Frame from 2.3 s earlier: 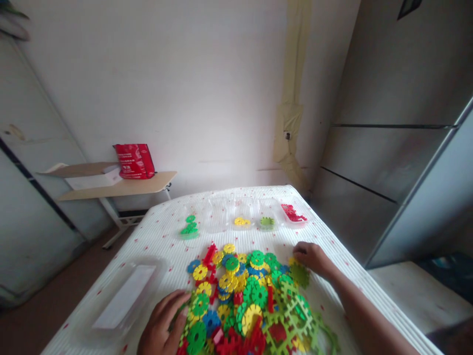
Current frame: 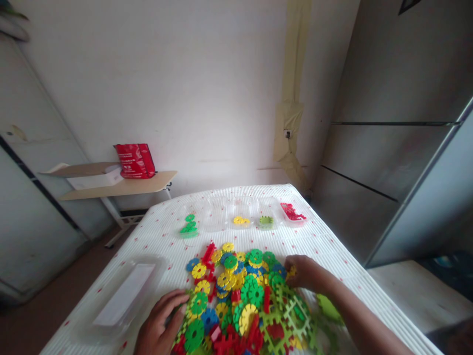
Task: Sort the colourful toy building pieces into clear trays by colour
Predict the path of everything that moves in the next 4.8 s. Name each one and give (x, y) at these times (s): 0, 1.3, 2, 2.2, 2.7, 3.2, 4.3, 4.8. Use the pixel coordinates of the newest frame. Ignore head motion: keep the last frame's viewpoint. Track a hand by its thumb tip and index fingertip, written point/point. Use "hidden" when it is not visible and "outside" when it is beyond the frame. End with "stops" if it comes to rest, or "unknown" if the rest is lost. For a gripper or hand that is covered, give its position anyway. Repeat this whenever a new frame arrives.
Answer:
bunch of yellow gear discs: (291, 272) (277, 269) hidden hidden hidden (267, 262) (247, 212) (240, 218)
green gear disc: (269, 258) (269, 258) (263, 248) stops
right hand: (293, 283)/(287, 274) (275, 271)/(279, 267) (282, 255)/(272, 258) (278, 254)/(265, 253) (282, 258)/(273, 260) (273, 266)/(264, 258) (249, 230)/(248, 225) (259, 233)/(260, 237)

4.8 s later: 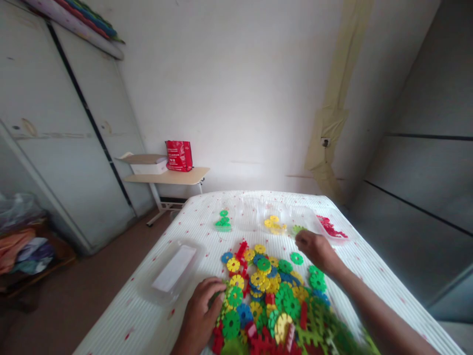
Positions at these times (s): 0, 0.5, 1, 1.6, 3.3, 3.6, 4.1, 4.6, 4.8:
red square piece: (242, 250) (242, 250) (242, 250) (243, 265) (266, 281) (325, 232) (335, 226) (333, 229) (333, 229)
left hand: (221, 294)/(226, 289) (232, 271)/(237, 266) (242, 258)/(244, 249) (244, 275)/(245, 264) (257, 279)/(261, 265) (250, 279)/(251, 270) (240, 282)/(246, 278) (237, 289)/(243, 273) (238, 294)/(243, 276)
right hand: (297, 241)/(297, 245) (336, 268)/(334, 274) (334, 269)/(332, 274) (334, 270)/(333, 275) (282, 286)/(275, 273) (330, 235)/(330, 233) (339, 220)/(341, 222) (348, 240)/(346, 242) (346, 262)/(344, 262)

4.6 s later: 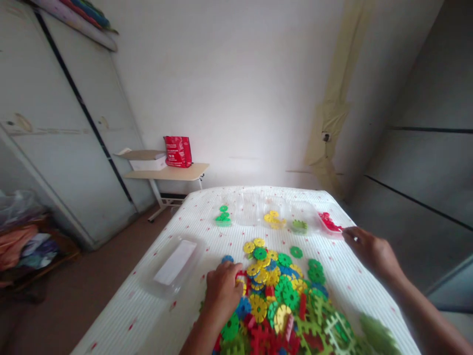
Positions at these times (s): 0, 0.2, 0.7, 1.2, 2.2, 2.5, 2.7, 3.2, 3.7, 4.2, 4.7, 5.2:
red square frame piece: (241, 276) (242, 277) (245, 277) (248, 272) (252, 269) (257, 269) (267, 275) (325, 231) (330, 212) stops
left hand: (237, 282)/(242, 267) (237, 287)/(243, 269) (239, 277)/(244, 276) (247, 273)/(244, 277) (244, 272)/(243, 278) (251, 274)/(248, 280) (258, 281)/(254, 285) (257, 281)/(257, 284) stops
right hand: (347, 235)/(344, 236) (344, 256)/(342, 256) (331, 262)/(328, 264) (304, 309)/(300, 317) (271, 292)/(269, 292) (281, 277)/(281, 274) (277, 287)/(274, 279) (324, 234)/(328, 240) (338, 210)/(338, 211) (334, 210)/(337, 210) (342, 207)/(337, 206) (338, 210)/(333, 209)

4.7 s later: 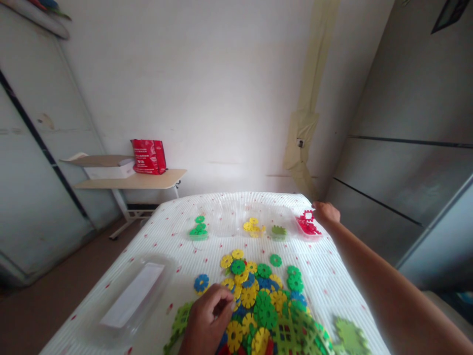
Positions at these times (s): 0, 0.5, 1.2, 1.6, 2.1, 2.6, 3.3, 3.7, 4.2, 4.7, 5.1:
small red piece: hidden hidden hidden hidden hidden hidden (250, 272) (297, 268) (303, 293) hidden hidden
left hand: (231, 301)/(233, 307) (231, 301)/(232, 309) (230, 301)/(233, 307) (205, 291)/(209, 291) (197, 304)/(207, 297) (204, 309)/(216, 292) (207, 303)/(217, 291) (206, 300)/(214, 292) (204, 304)/(215, 294) (212, 308)/(222, 300) (209, 305)/(218, 297)
right hand: (317, 211)/(312, 209) (314, 213)/(309, 212) (315, 204)/(314, 208) (334, 254)/(332, 253) (275, 269)/(268, 271) (242, 275)/(237, 269) (255, 269)/(250, 275) (301, 267)/(295, 266) (297, 291)/(294, 282) outside (254, 346)/(242, 349)

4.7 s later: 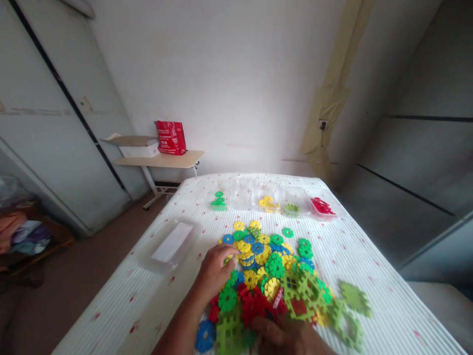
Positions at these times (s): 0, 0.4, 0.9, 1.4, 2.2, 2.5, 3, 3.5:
red notched piece: hidden hidden hidden hidden (314, 273) (310, 278) (309, 282) (318, 258)
right hand: (266, 337)/(251, 322) (267, 287)/(258, 288) (305, 263)/(298, 251) (322, 310)/(325, 327) (325, 275)/(316, 275) (313, 272)/(313, 278) (312, 282)/(311, 290) (321, 258)/(316, 258)

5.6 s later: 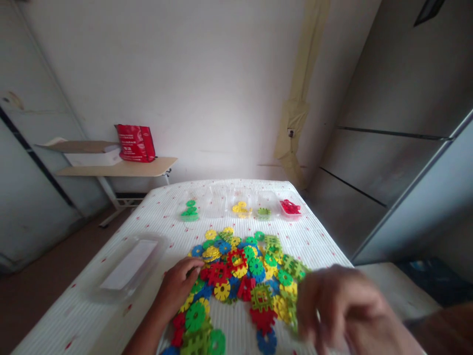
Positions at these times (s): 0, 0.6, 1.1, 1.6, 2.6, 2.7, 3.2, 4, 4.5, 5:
light green square piece: hidden (327, 292) (305, 273) (307, 272) (265, 201) (265, 203) (264, 210) stops
light green window piece: (272, 244) (272, 244) (272, 244) (272, 244) (272, 244) (272, 244) (272, 244) (278, 237) (286, 237) (294, 252)
right hand: (332, 354)/(316, 346) (332, 304)/(322, 283) (305, 280)/(301, 262) (306, 277)/(303, 259) (266, 208)/(264, 199) (266, 210)/(264, 201) (264, 207)/(263, 205) (276, 236)/(272, 237) (289, 239)/(288, 231) (296, 258)/(292, 242)

